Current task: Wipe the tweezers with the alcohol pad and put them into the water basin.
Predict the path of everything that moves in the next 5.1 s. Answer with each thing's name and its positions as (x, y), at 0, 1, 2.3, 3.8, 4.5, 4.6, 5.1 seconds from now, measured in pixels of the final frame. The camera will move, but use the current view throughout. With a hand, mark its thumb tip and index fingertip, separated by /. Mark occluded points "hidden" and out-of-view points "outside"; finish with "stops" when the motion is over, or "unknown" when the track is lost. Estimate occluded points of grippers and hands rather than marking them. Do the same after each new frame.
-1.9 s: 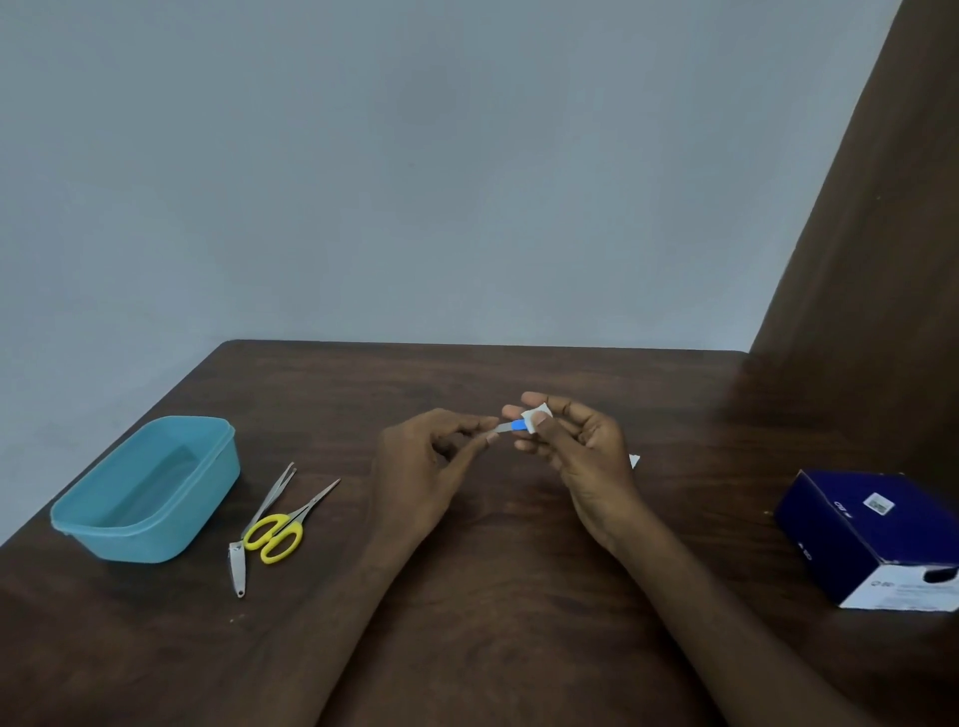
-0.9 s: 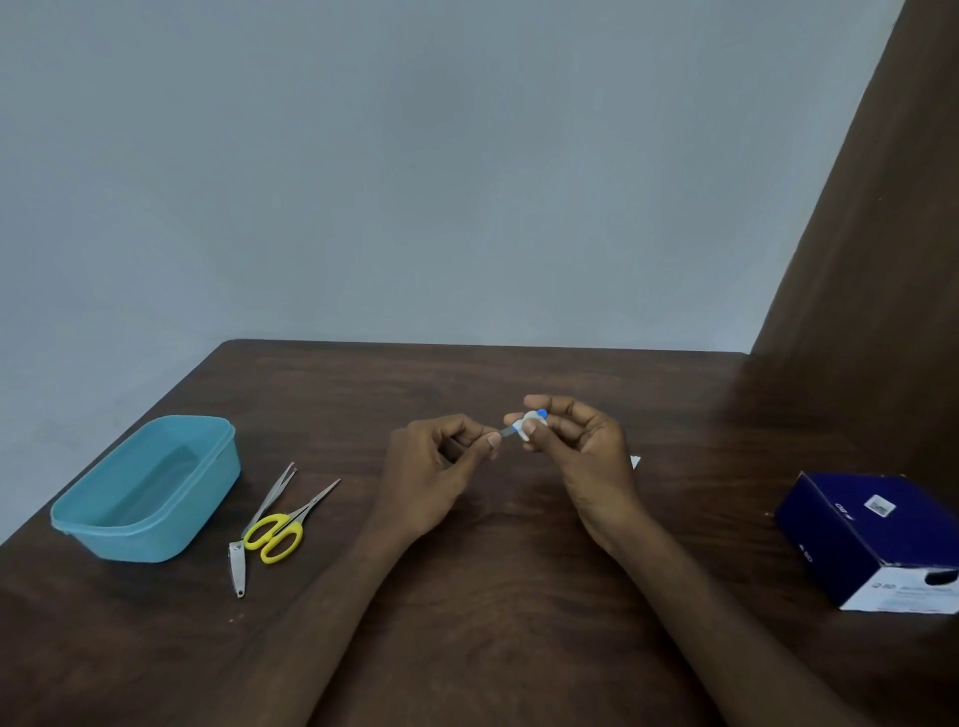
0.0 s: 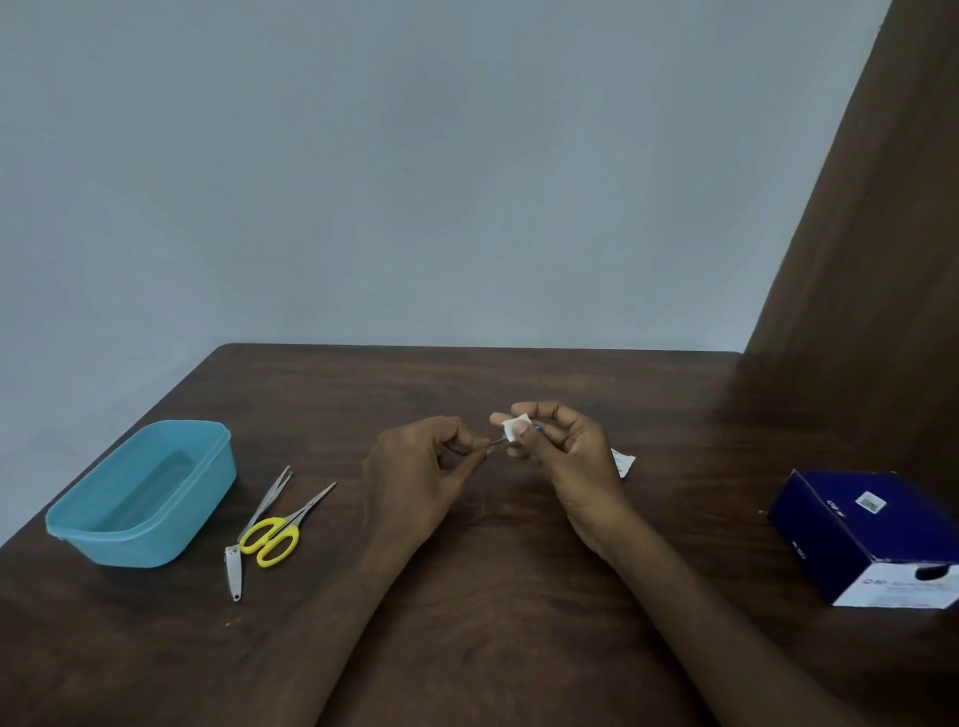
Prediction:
blue-handled tweezers: (506, 438) (507, 444) (499, 427) (491, 440) (477, 438) (466, 431) (487, 448)
white alcohol pad: (517, 427) (528, 414) (514, 415) (523, 445) (500, 471) (503, 465) (492, 450)
left hand: (487, 447)/(472, 449) (501, 455)/(499, 451) (493, 442)/(487, 453) (481, 430)/(477, 428) (475, 419)/(467, 423) (464, 412)/(460, 414) (487, 424)/(479, 407)
right hand: (516, 424)/(514, 416) (524, 415)/(523, 398) (530, 427)/(519, 405) (512, 451)/(515, 456) (488, 473)/(487, 462) (493, 466)/(492, 454) (481, 452)/(487, 432)

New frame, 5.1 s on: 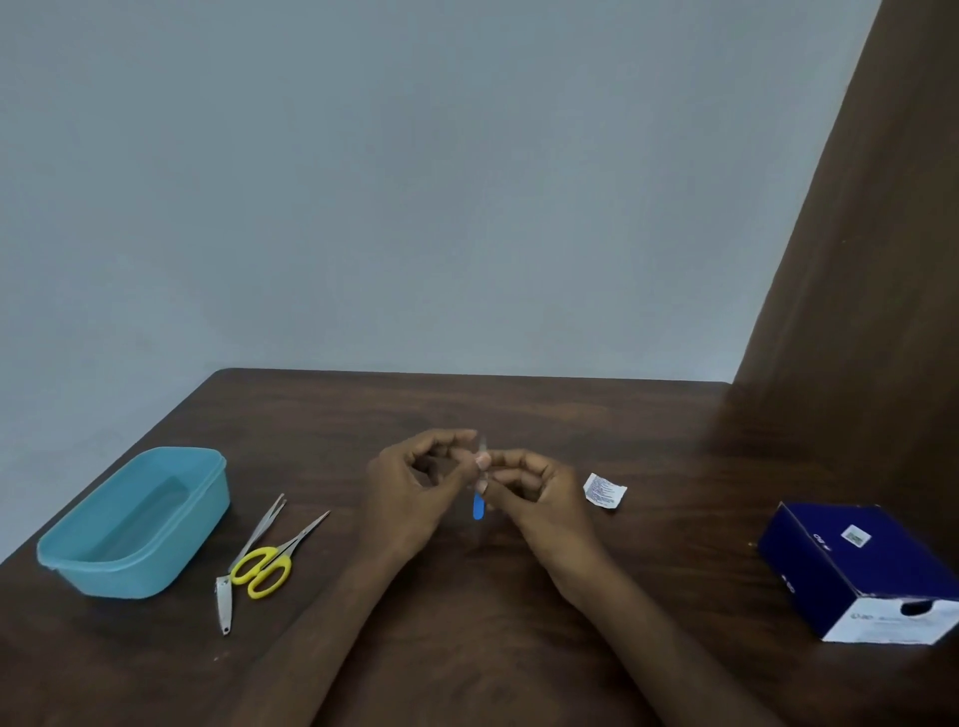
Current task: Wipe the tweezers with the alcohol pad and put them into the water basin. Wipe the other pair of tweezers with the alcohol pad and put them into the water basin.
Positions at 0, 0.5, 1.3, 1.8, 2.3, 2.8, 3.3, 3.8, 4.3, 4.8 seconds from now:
blue-handled tweezers: (481, 478) (508, 465) (501, 468) (452, 426) hidden hidden hidden hidden hidden hidden
silver metal tweezers: (261, 529) (261, 529) (261, 529) (261, 529) (261, 529) (261, 529) (261, 529) (325, 479) (457, 457) (469, 452)
white alcohol pad: (485, 480) (521, 446) (516, 450) (503, 485) (479, 499) (486, 500) (481, 510) (481, 502) (475, 477) (473, 479)
left hand: (481, 454)/(474, 437) (503, 495)/(495, 476) (495, 493)/(487, 492) (444, 443)/(438, 440) (122, 536)/(72, 536) (157, 497)/(114, 489) (238, 504)/(241, 498) (314, 474)/(303, 486) (455, 457)/(453, 463) (468, 453)/(464, 458)
right hand: (475, 482)/(481, 462) (527, 448)/(532, 429) (519, 446)/(529, 444) (503, 484)/(512, 484) (480, 507)/(485, 502) (487, 509)/(492, 504) (484, 517)/(484, 515) (479, 500)/(486, 501) (477, 474)/(481, 477) (461, 488)/(472, 481)

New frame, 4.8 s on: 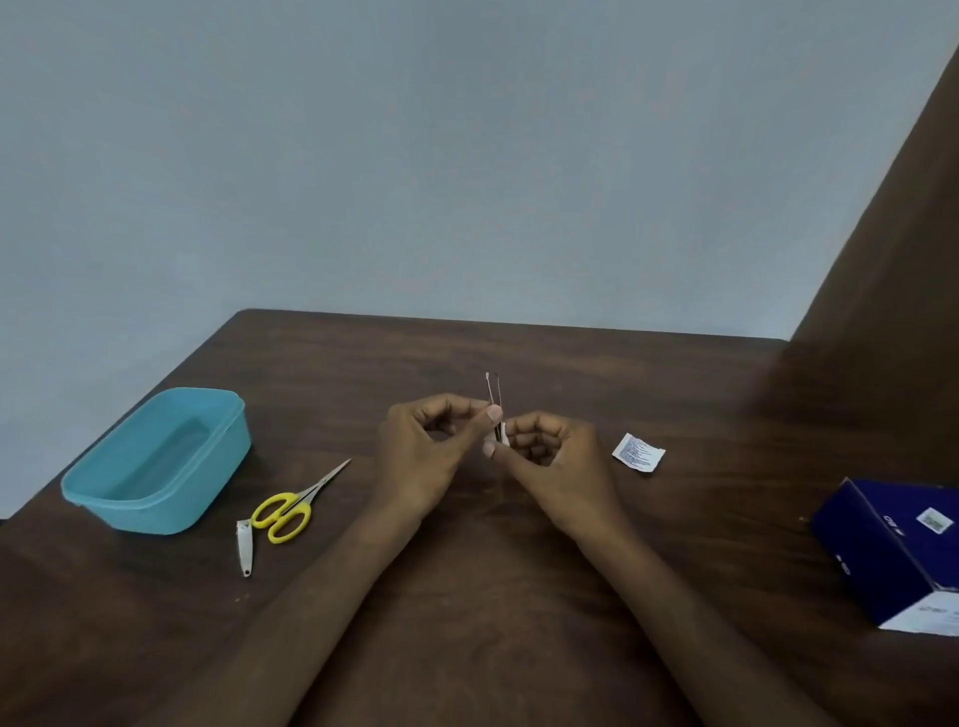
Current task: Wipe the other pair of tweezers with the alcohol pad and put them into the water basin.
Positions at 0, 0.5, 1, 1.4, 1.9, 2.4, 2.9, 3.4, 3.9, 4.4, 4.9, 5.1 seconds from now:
silver metal tweezers: (496, 408) (493, 412) (499, 421) (509, 425) (524, 465) (524, 454) (520, 431) (512, 430) (515, 441) (516, 446) (507, 428) (508, 415)
white alcohol pad: (499, 436) (503, 428) (508, 440) (523, 441) (519, 423) (529, 419) (552, 401) (517, 412) (516, 419) (513, 423) (508, 423) (517, 416)
left hand: (495, 409)/(491, 414) (495, 415)/(488, 420) (498, 417)/(496, 427) (506, 430)/(504, 439) (522, 455)/(515, 452) (520, 446)/(518, 451) (519, 447)/(509, 424) (513, 446)/(505, 441) (514, 450)/(508, 447) (509, 420)/(508, 403) (499, 406)/(495, 412) (499, 400)/(494, 407)
right hand: (486, 445)/(498, 438) (497, 446)/(500, 427) (498, 442)/(511, 445) (502, 439)/(517, 436) (517, 438)/(512, 420) (511, 430)/(520, 416) (555, 402)/(558, 395) (523, 441)/(515, 402) (517, 424)/(513, 419) (511, 425)/(508, 426) (511, 426)/(504, 419) (512, 433)/(509, 402)

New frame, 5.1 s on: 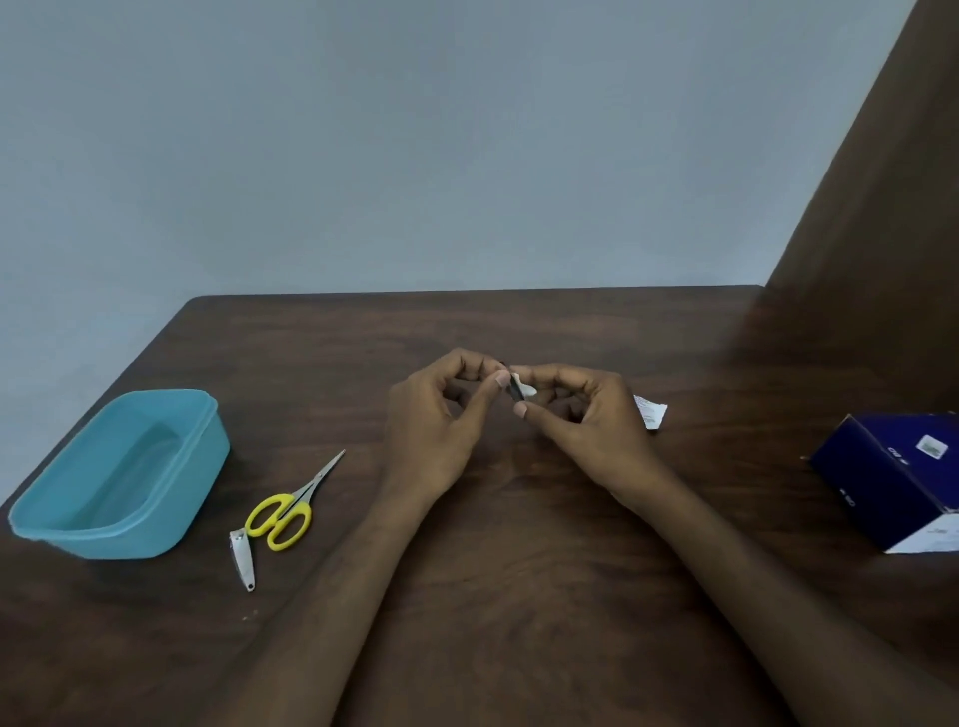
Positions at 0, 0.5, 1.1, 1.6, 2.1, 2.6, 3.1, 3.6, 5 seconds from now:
right hand: (517, 405)/(512, 373) (505, 412)/(506, 371) (510, 412)/(511, 389) (511, 413)/(518, 397) (512, 410)/(515, 387) (512, 410)/(513, 369) (509, 412)/(510, 371) (509, 409)/(513, 386) (507, 408)/(513, 368)

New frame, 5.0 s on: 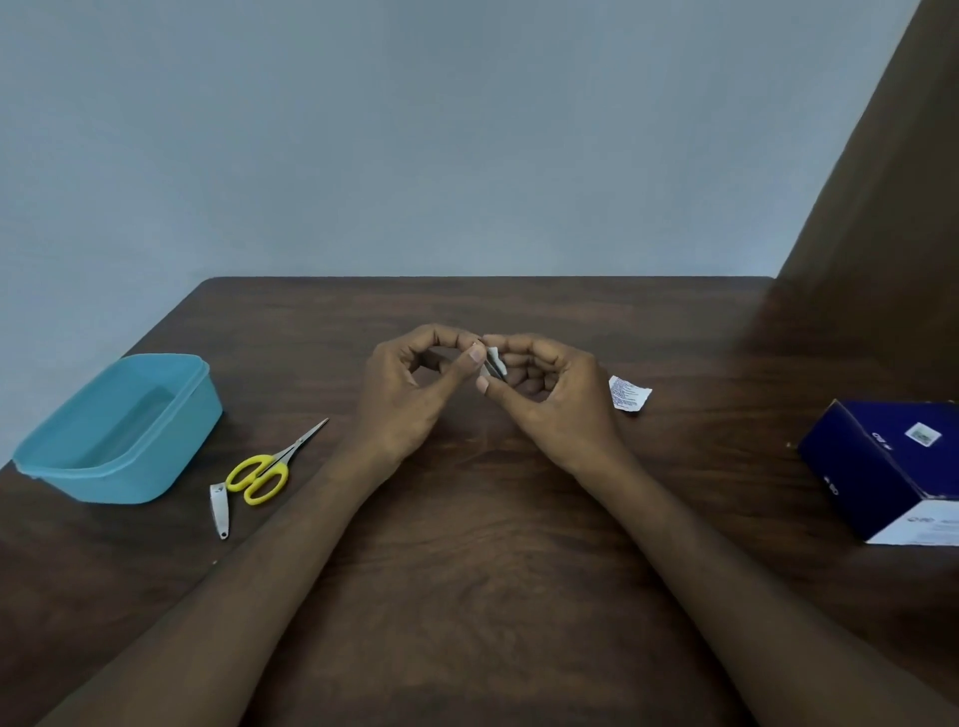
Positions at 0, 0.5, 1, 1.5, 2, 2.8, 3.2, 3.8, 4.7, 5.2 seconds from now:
silver metal tweezers: (490, 366) (491, 368) (478, 363) (478, 355) (492, 366) (490, 378) (519, 353) (525, 371) (524, 371) (520, 359)
white alcohol pad: (494, 361) (494, 359) (490, 375) (501, 367) (499, 364) (506, 370) (533, 350) (551, 354) (545, 362) (528, 355)
left hand: (478, 350)/(478, 352) (482, 353)/(482, 356) (461, 338)/(459, 340) (457, 333)/(457, 342) (476, 348)/(474, 356) (484, 351)/(477, 352) (500, 383)/(501, 381) (503, 395)/(500, 397) (499, 389)/(492, 390) (495, 379)/(494, 377)
right hand: (480, 380)/(488, 342) (481, 381)/(493, 343) (486, 386)/(498, 339) (502, 366)/(505, 356) (502, 363)/(500, 356) (483, 371)/(500, 380) (510, 353)/(522, 355) (516, 346)/(543, 355) (543, 347)/(560, 343) (521, 350)/(534, 360)

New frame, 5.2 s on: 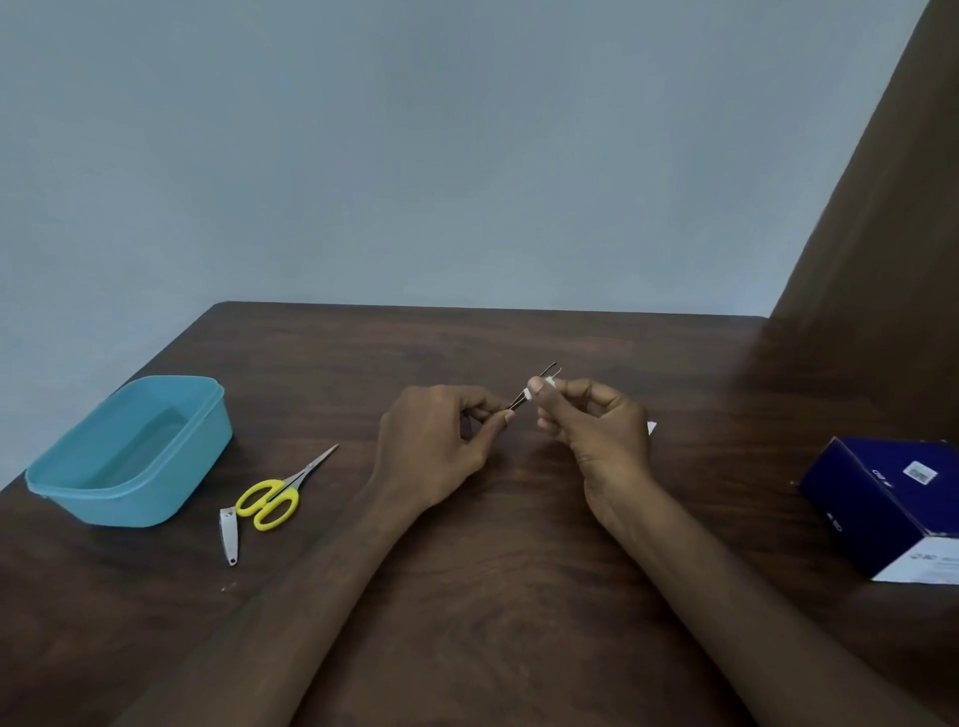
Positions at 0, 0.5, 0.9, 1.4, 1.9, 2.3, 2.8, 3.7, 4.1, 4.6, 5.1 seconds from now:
white alcohol pad: (538, 387) (521, 395) (535, 379) (517, 395) (555, 367) (575, 354) (564, 356) (545, 386) (531, 391) (521, 402) (531, 392)
left hand: (506, 410)/(504, 407) (508, 406)/(509, 402) (507, 406)/(511, 412) (507, 403)/(509, 415) (506, 407)/(509, 420) (500, 397)/(509, 413) (504, 402)/(512, 418) (507, 406)/(511, 427) (505, 399)/(512, 412) (505, 399)/(506, 386) (501, 397)/(509, 385)
right hand: (531, 382)/(544, 392) (519, 394)/(525, 402) (539, 379)/(539, 384) (517, 393)/(521, 405) (557, 367)/(558, 375) (585, 360)/(582, 361) (570, 363)/(571, 365) (545, 386)/(560, 355) (526, 391)/(550, 357) (518, 400)/(539, 370) (529, 394)/(548, 365)

